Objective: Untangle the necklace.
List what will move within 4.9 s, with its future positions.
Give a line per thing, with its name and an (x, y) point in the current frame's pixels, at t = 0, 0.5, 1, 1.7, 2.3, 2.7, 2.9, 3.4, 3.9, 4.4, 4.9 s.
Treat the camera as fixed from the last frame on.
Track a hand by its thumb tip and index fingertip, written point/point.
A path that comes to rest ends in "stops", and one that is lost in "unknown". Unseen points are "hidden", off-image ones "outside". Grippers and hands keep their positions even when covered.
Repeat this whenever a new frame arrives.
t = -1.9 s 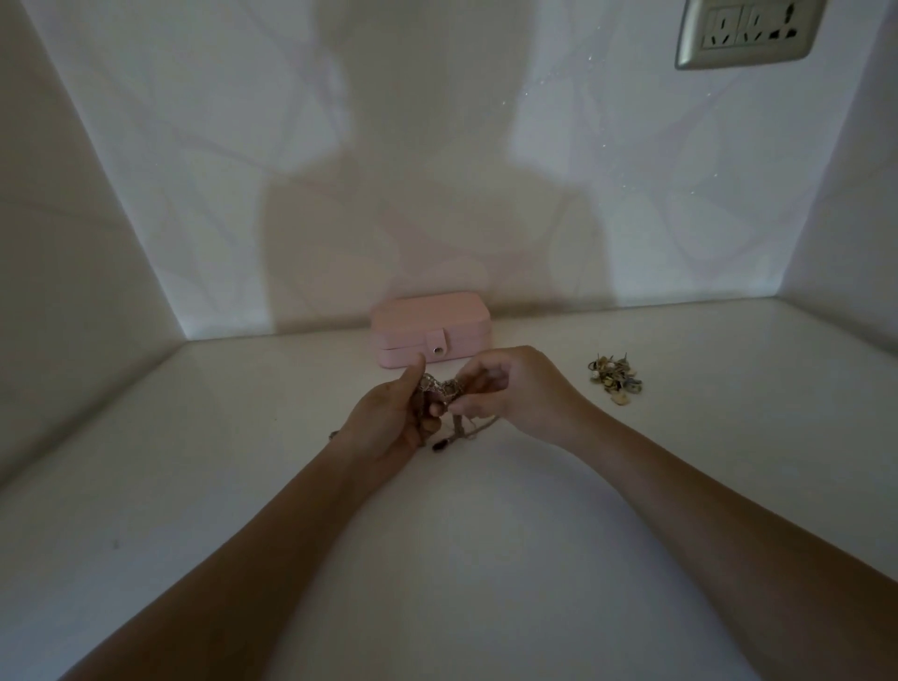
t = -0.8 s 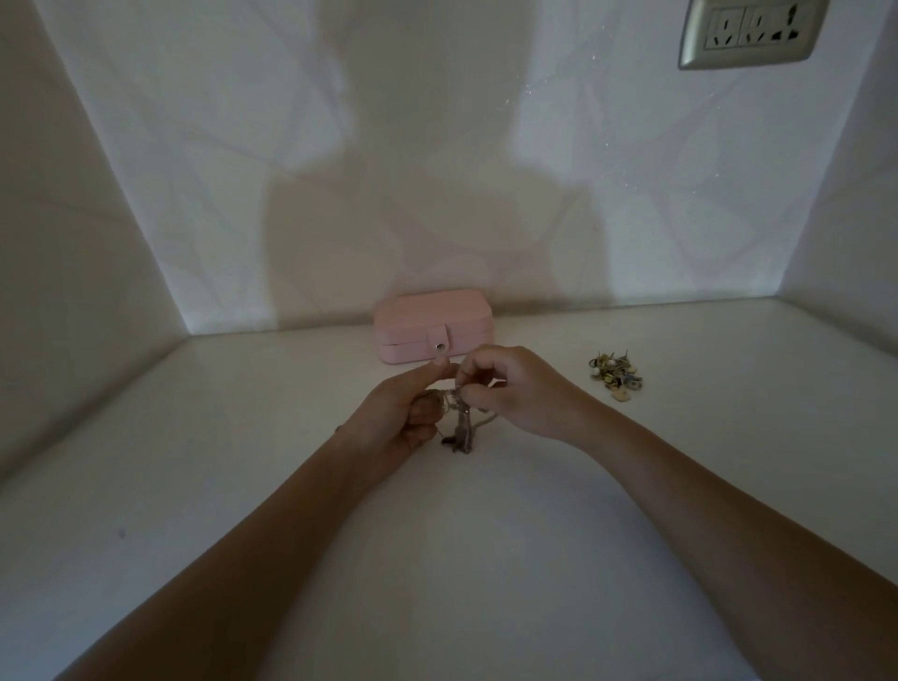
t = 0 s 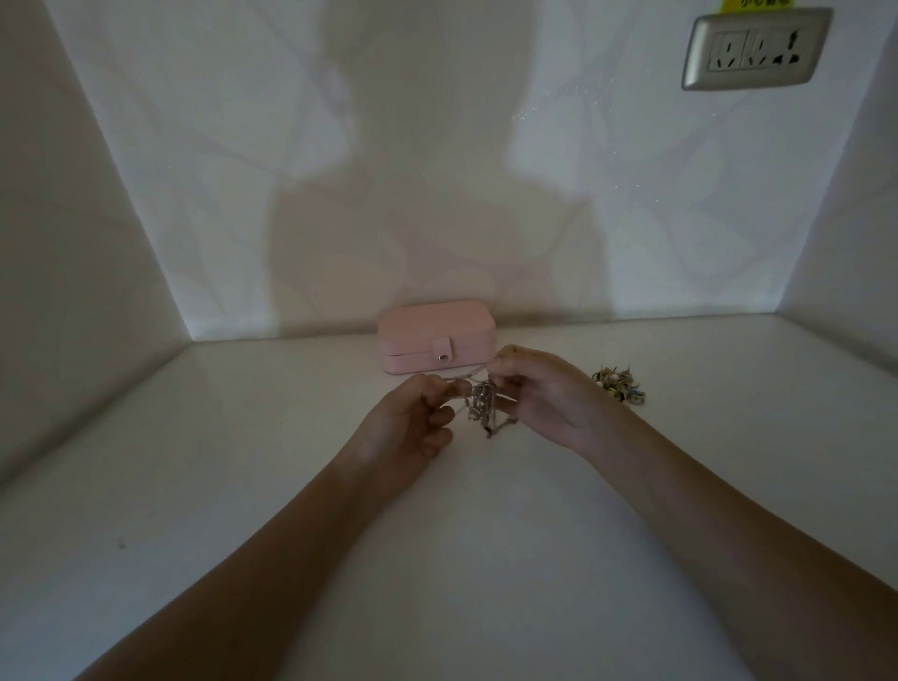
tangled metal necklace chains with pendants: (483, 404) (460, 390) (487, 411) (479, 410) (475, 421) (486, 414) (472, 418) (513, 419) (475, 429) (474, 436) (467, 439)
left hand: (449, 393)/(439, 390) (425, 353)/(430, 374) (483, 394)/(487, 394) (463, 384)/(458, 397) (472, 383)/(483, 406) (468, 398)/(474, 399) (447, 377)/(450, 378) (463, 373)/(468, 379) (464, 382)/(465, 390) (463, 388)/(466, 386) (463, 379)/(472, 402)
right hand: (486, 370)/(506, 371) (519, 323)/(521, 345) (509, 333)/(497, 332) (477, 387)/(483, 382) (469, 404)/(470, 398) (472, 395)/(473, 388) (465, 401)/(472, 400) (479, 382)/(464, 368) (479, 377)/(466, 375) (469, 391)/(468, 391) (500, 345)/(495, 357)

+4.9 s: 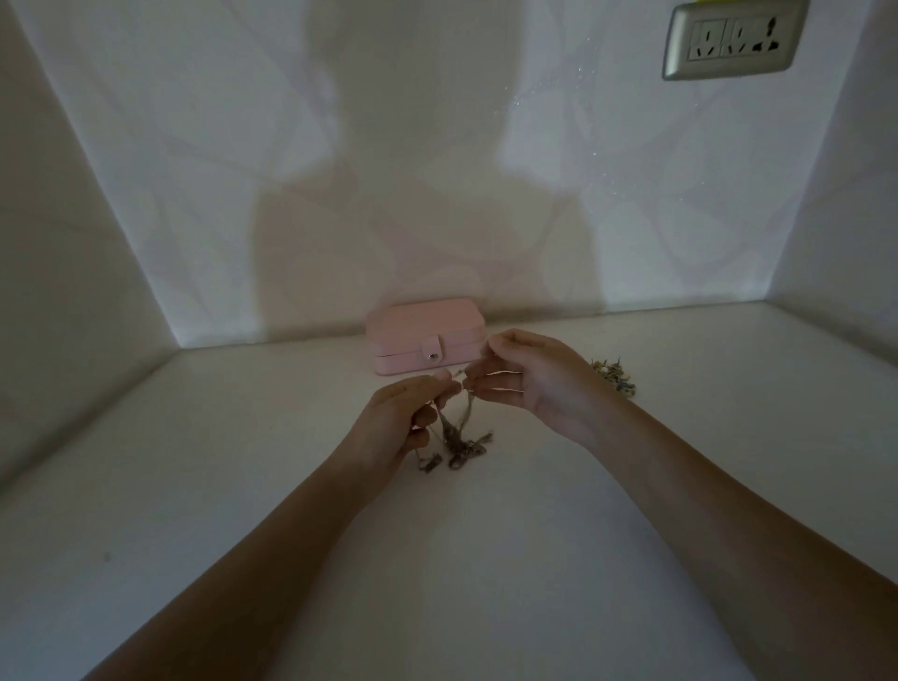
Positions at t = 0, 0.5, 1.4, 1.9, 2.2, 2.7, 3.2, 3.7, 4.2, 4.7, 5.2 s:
tangled metal necklace chains with pendants: (456, 438) (487, 432) (463, 439) (466, 426) (452, 429) (452, 426) (452, 427) (462, 412) (495, 371) (454, 415) (517, 476)
left hand: (450, 377)/(460, 400) (471, 426)/(480, 413) (457, 397)/(449, 424) (454, 394)/(462, 407) (442, 377)/(442, 401) (456, 395)/(459, 391) (443, 395)/(448, 404) (424, 382)/(438, 381) (382, 376)/(405, 403) (382, 398)/(380, 398) (531, 451)/(542, 435)
right hand: (487, 342)/(481, 355) (499, 332)/(488, 344) (446, 429)/(454, 409) (476, 390)/(455, 387) (449, 413)/(453, 399) (447, 400)/(457, 397) (458, 396)/(454, 405) (453, 393)/(474, 390) (536, 297)/(518, 279) (507, 324)/(492, 328) (475, 349)/(434, 336)

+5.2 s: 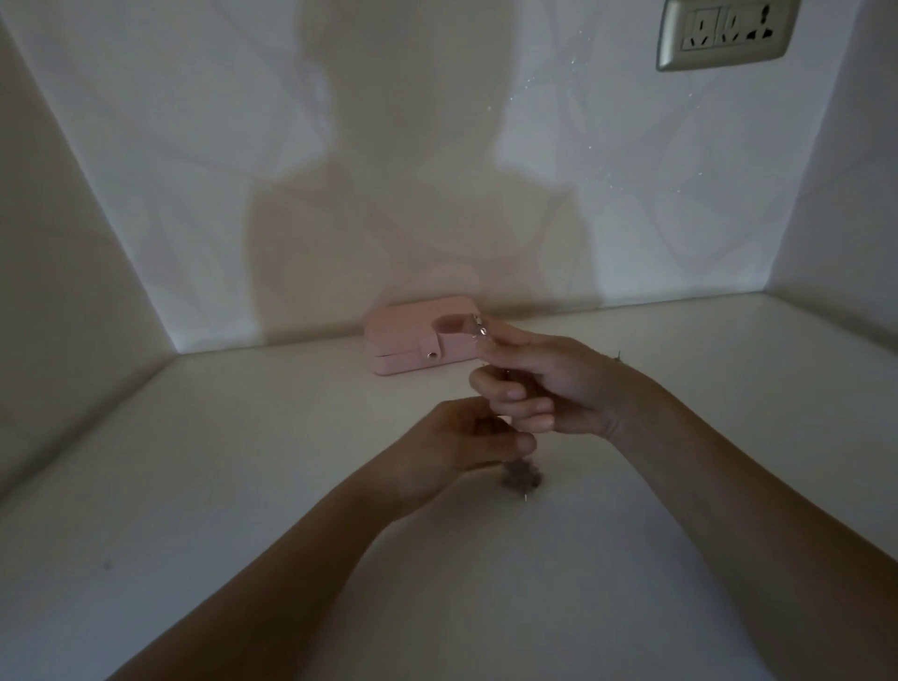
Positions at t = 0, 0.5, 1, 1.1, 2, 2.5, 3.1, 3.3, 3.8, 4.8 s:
tangled metal necklace chains with pendants: (519, 473) (479, 459) (467, 436) (467, 435) (465, 439) (462, 431) (458, 434) (458, 426) (442, 445) (459, 449)
left hand: (533, 447)/(544, 431) (489, 408)/(495, 425) (450, 374)/(471, 391) (450, 378)/(468, 391) (463, 387)/(465, 393) (457, 389)/(462, 380) (458, 388)/(461, 392) (449, 375)/(464, 387) (443, 389)/(421, 420) (450, 386)/(466, 416)
right hand: (474, 346)/(432, 334) (479, 387)/(453, 364) (470, 407)/(476, 404) (470, 393)/(476, 394) (465, 394)/(468, 399) (462, 389)/(447, 375) (467, 388)/(460, 381) (460, 367)/(455, 366) (468, 367)/(465, 373) (456, 392)/(450, 395)

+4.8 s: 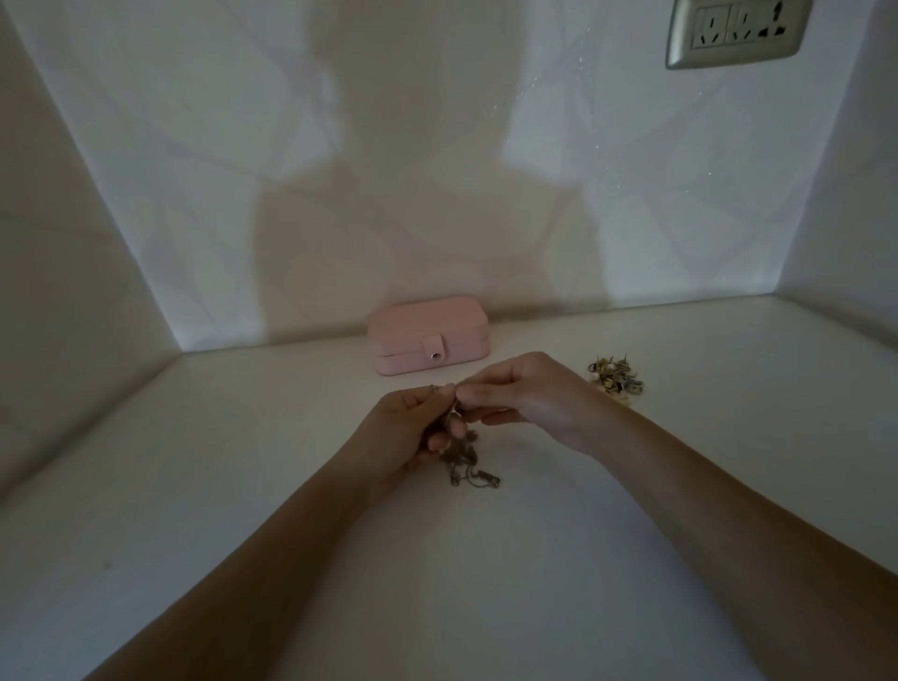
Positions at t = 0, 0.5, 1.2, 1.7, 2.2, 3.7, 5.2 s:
tangled metal necklace chains with pendants: (460, 451) (465, 449) (475, 438) (472, 433) (474, 438) (498, 442) (465, 436)
left hand: (452, 387)/(468, 417) (463, 390)/(460, 417) (425, 387)/(445, 407) (449, 386)/(455, 374) (456, 385)/(459, 401) (477, 391)/(487, 391) (404, 352)/(423, 361)
right hand: (458, 394)/(451, 396) (477, 396)/(468, 393) (467, 386)/(466, 392) (474, 398)/(452, 379) (481, 392)/(469, 381) (464, 372)/(452, 357) (470, 403)/(467, 400)

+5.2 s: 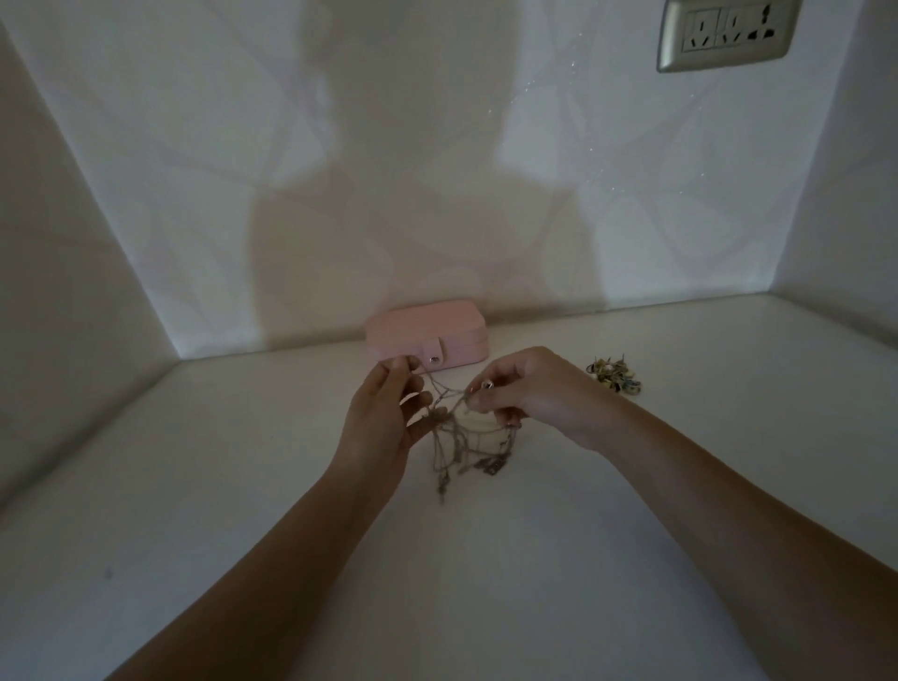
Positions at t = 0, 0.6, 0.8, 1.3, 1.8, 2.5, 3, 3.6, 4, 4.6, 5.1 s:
tangled metal necklace chains with pendants: (466, 440) (471, 409) (498, 415) (482, 455) (485, 457) (468, 429) (468, 451) (484, 444) (476, 446) (492, 443) (489, 455)
left hand: (404, 356)/(423, 365) (397, 376)/(406, 383) (439, 386)/(443, 365) (479, 383)/(493, 389) (445, 370)/(466, 388) (401, 334)/(426, 361) (408, 334)/(435, 344) (472, 398)/(466, 345) (447, 383)/(454, 359) (446, 380)/(451, 407) (452, 410)/(460, 411)
right hand: (470, 406)/(467, 403) (490, 339)/(476, 339) (480, 343)/(459, 346) (474, 329)/(446, 336) (462, 351)/(450, 355) (468, 370)/(459, 379) (443, 427)/(439, 427) (463, 393)/(461, 397) (450, 408)/(452, 411) (454, 388)/(449, 401) (456, 401)/(450, 403)

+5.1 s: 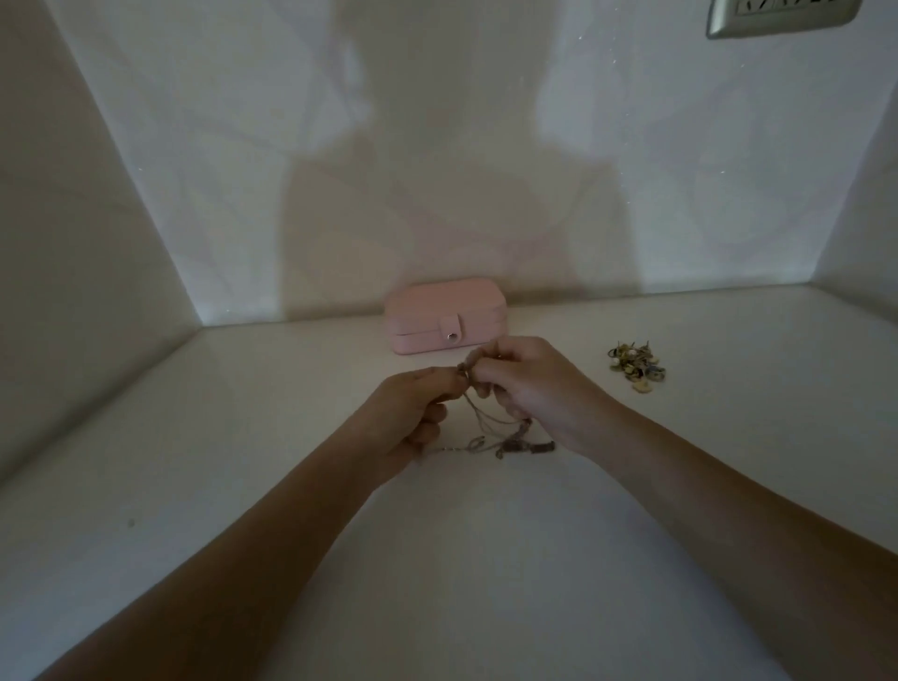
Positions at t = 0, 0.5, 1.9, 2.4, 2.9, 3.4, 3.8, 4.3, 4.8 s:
tangled metal necklace chains with pendants: (502, 434) (452, 460) (347, 490) (419, 493) (359, 605) (337, 568) (337, 557) (349, 516) (325, 497)
left hand: (468, 387)/(475, 389) (405, 465)/(413, 454) (262, 467)/(307, 402) (324, 589)/(321, 558) outside/(345, 465) (313, 666)/(325, 462) (308, 626)/(305, 456) (310, 521)/(264, 438) (276, 470)/(187, 443)
right hand: (472, 378)/(465, 380) (432, 416)/(425, 422) (411, 483)/(392, 481) (499, 451)/(486, 454) (386, 548)/(340, 577) (480, 449)/(454, 488) (367, 579)/(342, 579) (370, 553)/(375, 550) (421, 537)/(453, 522)

